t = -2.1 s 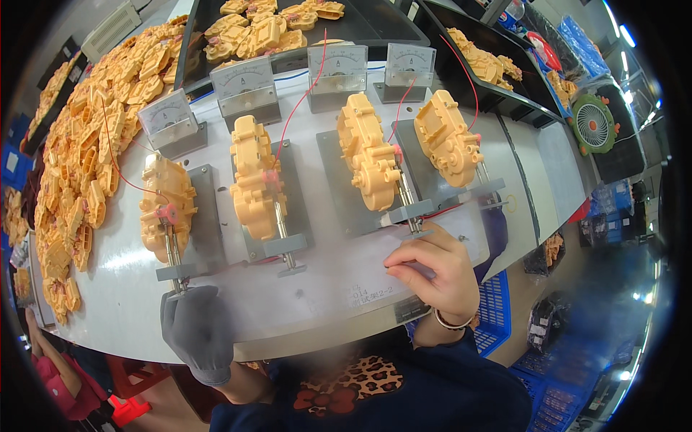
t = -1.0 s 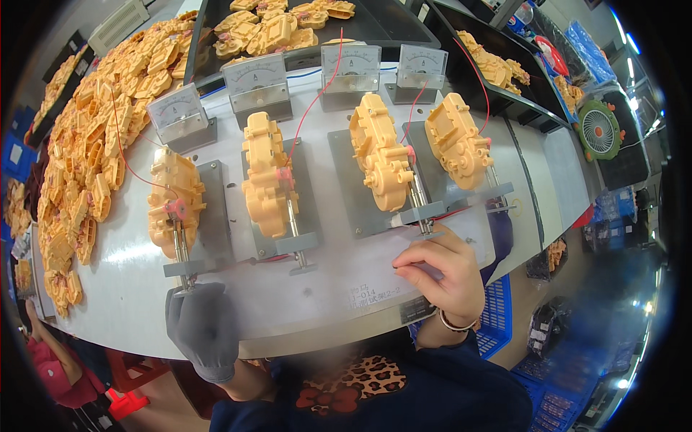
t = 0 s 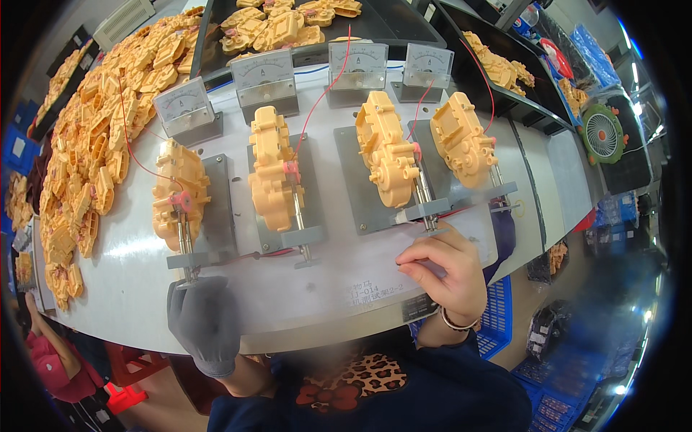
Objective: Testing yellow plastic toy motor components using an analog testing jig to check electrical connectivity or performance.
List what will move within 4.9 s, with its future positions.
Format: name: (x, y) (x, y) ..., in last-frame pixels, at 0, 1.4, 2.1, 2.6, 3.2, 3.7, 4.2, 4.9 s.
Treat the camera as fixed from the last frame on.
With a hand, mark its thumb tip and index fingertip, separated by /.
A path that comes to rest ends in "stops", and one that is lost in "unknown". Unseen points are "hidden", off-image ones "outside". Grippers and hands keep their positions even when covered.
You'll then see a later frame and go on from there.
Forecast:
left hand: (217, 296)/(215, 285) (223, 299)/(218, 284) (267, 298)/(260, 287) (267, 317)/(253, 313) (226, 288)/(220, 291) stops
right hand: (407, 268)/(409, 260) (407, 268)/(408, 259) (401, 259)/(408, 244) (469, 229)/(479, 225) (408, 264)/(413, 250) stops

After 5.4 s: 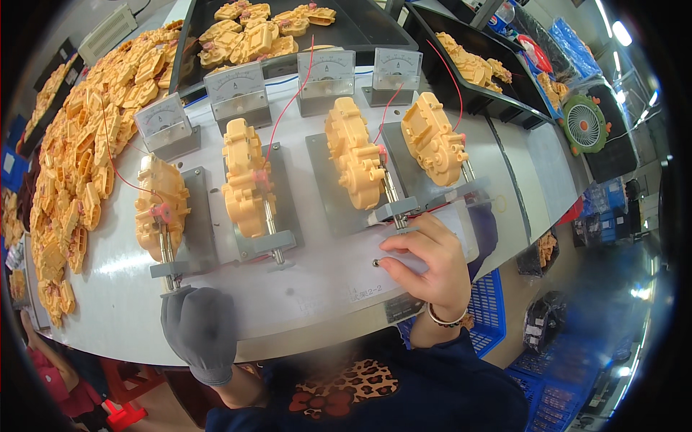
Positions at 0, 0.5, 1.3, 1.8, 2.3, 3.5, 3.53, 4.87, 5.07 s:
left hand: (213, 300)/(208, 302) (213, 299)/(210, 302) (213, 299)/(208, 301) (212, 298)/(208, 300) (214, 293)/(204, 310) (205, 292)/(201, 310) (206, 293)/(201, 311) (198, 301)/(190, 290) (200, 301)/(191, 289)

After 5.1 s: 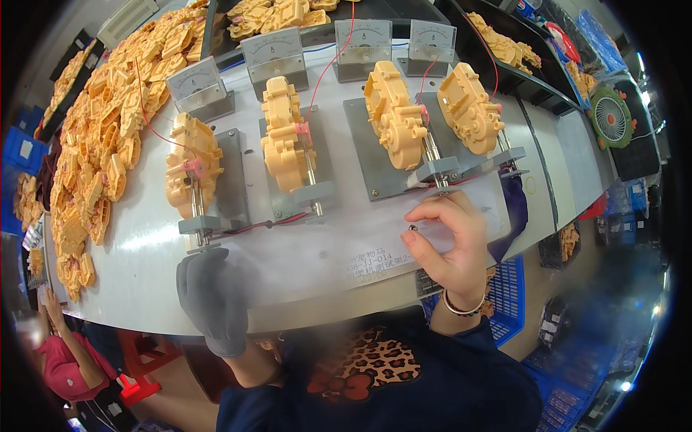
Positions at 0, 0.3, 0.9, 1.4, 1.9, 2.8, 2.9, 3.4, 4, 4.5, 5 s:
yellow plastic motor gearbox: (194, 164) (194, 164) (193, 162) (221, 32) hidden hidden hidden hidden hidden hidden hidden
yellow plastic motor gearbox: (285, 134) (285, 134) (285, 134) (285, 134) (285, 134) (285, 134) (285, 134) (285, 134) (285, 134) (285, 134) (275, 119)
left hand: (226, 267)/(217, 253) (232, 268)/(222, 257) (162, 210)/(167, 164) (211, 16)/(216, 20) (213, 295)/(222, 283) (242, 265)/(233, 254) (242, 265)/(234, 254) unknown
right hand: (407, 235)/(416, 220) (400, 252)/(408, 239) (241, 311)/(202, 247) (252, 314)/(215, 259) (322, 261)/(325, 253) (323, 266)/(323, 254) (323, 266)/(322, 253) (322, 258)/(319, 246) (322, 261)/(319, 249) (317, 267)/(324, 235) (335, 278)/(315, 233)

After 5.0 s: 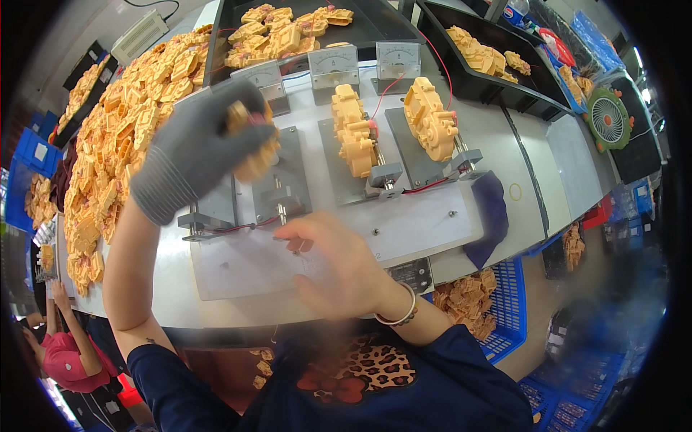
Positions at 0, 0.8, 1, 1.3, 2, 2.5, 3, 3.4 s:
yellow plastic motor gearbox: (252, 140) (228, 68) (228, 68) (228, 68) (228, 68) (228, 68) (228, 68) hidden
left hand: (254, 116)/(245, 106) (207, 264)/(208, 261) (238, 271)/(237, 264) (238, 262)/(234, 255) (250, 261)/(241, 255) (242, 257)/(237, 251) (238, 276)/(235, 269) (315, 154)/(310, 120)
right hand: (303, 274)/(280, 232) (380, 232)/(381, 224) (379, 239)/(380, 235) (384, 240)/(387, 231) (384, 238)/(387, 228) (381, 235)/(384, 223) (380, 235)/(382, 227) (376, 232)/(380, 217)

